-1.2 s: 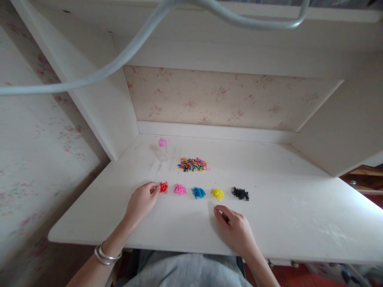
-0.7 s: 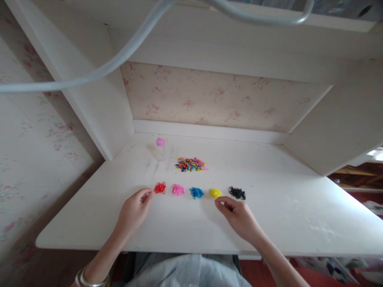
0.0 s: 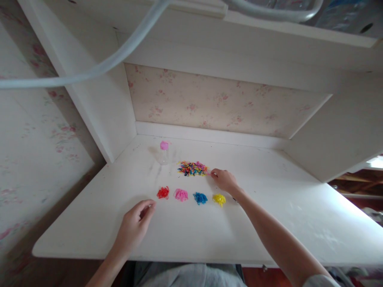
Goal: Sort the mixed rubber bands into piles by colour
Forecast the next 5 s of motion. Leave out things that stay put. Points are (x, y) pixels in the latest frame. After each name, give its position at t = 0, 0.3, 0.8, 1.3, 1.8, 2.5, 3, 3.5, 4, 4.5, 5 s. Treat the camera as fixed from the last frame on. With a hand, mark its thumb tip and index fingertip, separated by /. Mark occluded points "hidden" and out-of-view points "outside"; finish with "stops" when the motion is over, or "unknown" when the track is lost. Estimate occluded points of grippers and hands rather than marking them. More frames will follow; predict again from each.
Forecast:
pink rubber band: (209, 174) (214, 173) (185, 190) (183, 191) hidden hidden hidden hidden hidden hidden hidden
pink rubber band: hidden hidden hidden hidden hidden hidden hidden hidden (181, 161) (181, 189) (183, 193)
left hand: (154, 207)/(155, 205) (155, 206)/(156, 205) (156, 207)/(157, 206) (155, 207)/(157, 207) (158, 206)/(160, 205) (185, 174)/(185, 175) (181, 168)/(180, 166) unknown
right hand: (214, 174)/(212, 175) (217, 174)/(215, 176) (190, 191)/(190, 194) (187, 191)/(189, 195) (205, 199)/(199, 200) (228, 216)/(220, 216) stops

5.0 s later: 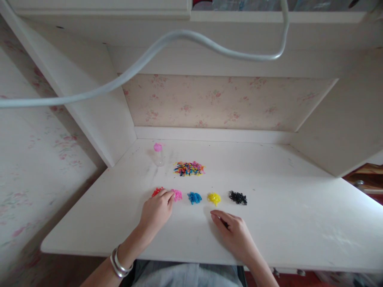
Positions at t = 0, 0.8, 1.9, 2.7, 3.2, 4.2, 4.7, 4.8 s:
pink rubber band: hidden hidden (203, 172) (175, 191) hidden hidden hidden hidden
left hand: (173, 196)/(175, 195) (153, 205)/(156, 205) (147, 208)/(151, 208) (148, 207)/(151, 210) (148, 207)/(152, 210) (174, 171)/(174, 172) (176, 171)/(175, 167) (177, 171)/(175, 167)
right hand: (216, 215)/(210, 216) (213, 213)/(208, 217) (205, 172)/(204, 174) (178, 191)/(180, 193) (192, 194)/(189, 195) (229, 216)/(225, 216) stops

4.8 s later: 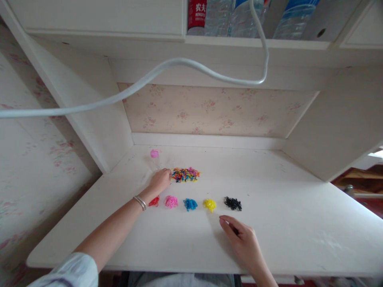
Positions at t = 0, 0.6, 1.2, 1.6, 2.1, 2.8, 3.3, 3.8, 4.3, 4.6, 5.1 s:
blue rubber band: (172, 173) (170, 172) (190, 201) (189, 202) hidden hidden hidden hidden hidden hidden hidden
blue rubber band: hidden hidden hidden hidden hidden hidden (188, 176) (193, 180) (193, 201) (192, 203) hidden
left hand: (173, 177)/(171, 173) (169, 173)/(169, 175) (189, 202)/(187, 207) (188, 203)/(186, 208) (140, 211)/(135, 225) (130, 210)/(132, 221) (131, 210)/(133, 221) (133, 210)/(134, 221) (135, 211)/(135, 222) (135, 211)/(134, 223) (143, 207)/(140, 220)
right hand: (222, 222)/(219, 222) (222, 221)/(219, 222) (222, 222)/(219, 221) (222, 221)/(219, 222) (209, 209)/(207, 211) (182, 178)/(184, 181) (188, 176)/(189, 180) (196, 180)/(196, 184) (196, 203)/(197, 209) (195, 205)/(196, 211) (202, 215)/(199, 216)

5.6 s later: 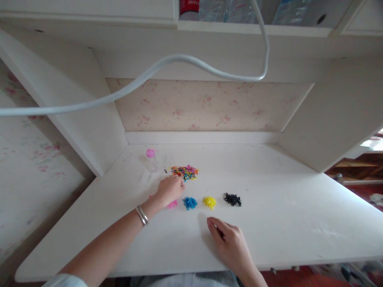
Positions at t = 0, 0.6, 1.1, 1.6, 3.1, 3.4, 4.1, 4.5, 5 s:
blue rubber band: (185, 180) (185, 181) (195, 198) (197, 202) hidden hidden hidden hidden hidden
yellow rubber band: hidden hidden hidden hidden (197, 181) (210, 194) hidden hidden hidden
left hand: (184, 185)/(182, 185) (184, 181)/(183, 183) (193, 200)/(190, 203) (190, 206)/(192, 208) (131, 215)/(133, 218) (132, 215)/(134, 216) (136, 215)/(136, 217) (137, 216)/(137, 218) (188, 188)/(187, 189)
right hand: (211, 224)/(206, 225) (214, 226)/(207, 226) (213, 226)/(205, 225) (213, 226)/(206, 226) (201, 180)/(203, 186) (213, 194)/(210, 197) (218, 209)/(213, 206) (221, 210)/(217, 207) (228, 214)/(224, 213)

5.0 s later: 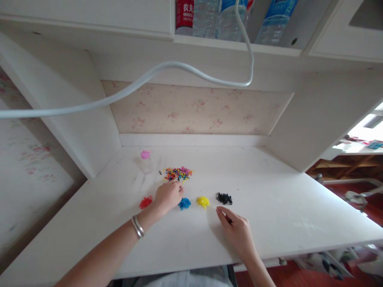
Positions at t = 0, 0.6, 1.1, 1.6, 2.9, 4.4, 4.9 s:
yellow rubber band: hidden (182, 177) (205, 195) (204, 197) hidden hidden hidden
left hand: (182, 188)/(181, 189) (182, 179)/(182, 181) (206, 195)/(205, 198) (204, 193)/(203, 198) (135, 215)/(139, 211) (140, 216)/(141, 215) (142, 212)/(143, 211)
right hand: (220, 211)/(216, 211) (222, 211)/(217, 211) (221, 211)/(216, 211) (221, 212)/(217, 211) (186, 178)/(188, 181) (213, 200)/(209, 199) (223, 220)/(219, 221)

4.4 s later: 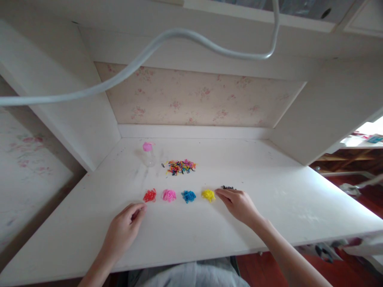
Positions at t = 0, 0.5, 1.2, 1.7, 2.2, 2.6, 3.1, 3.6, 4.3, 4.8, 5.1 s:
yellow rubber band: hidden hidden hidden (178, 172) (184, 172) (204, 183) (207, 189) hidden hidden hidden hidden
left hand: (145, 210)/(146, 209) (147, 206)/(148, 205) (177, 178)/(176, 179) (178, 173)/(177, 176) (184, 174)/(184, 176) (201, 181)/(199, 183) (204, 189)/(204, 191) (187, 182)/(187, 185) (136, 211)/(133, 220) stops
right hand: (220, 194)/(215, 193) (230, 214)/(225, 214) (229, 215)/(224, 214) (229, 215)/(224, 214) (228, 215)/(224, 214) (229, 215)/(224, 213) (230, 216)/(224, 214) (229, 215)/(223, 215) (201, 169)/(198, 169) (200, 166)/(201, 164) (205, 165)/(205, 167)

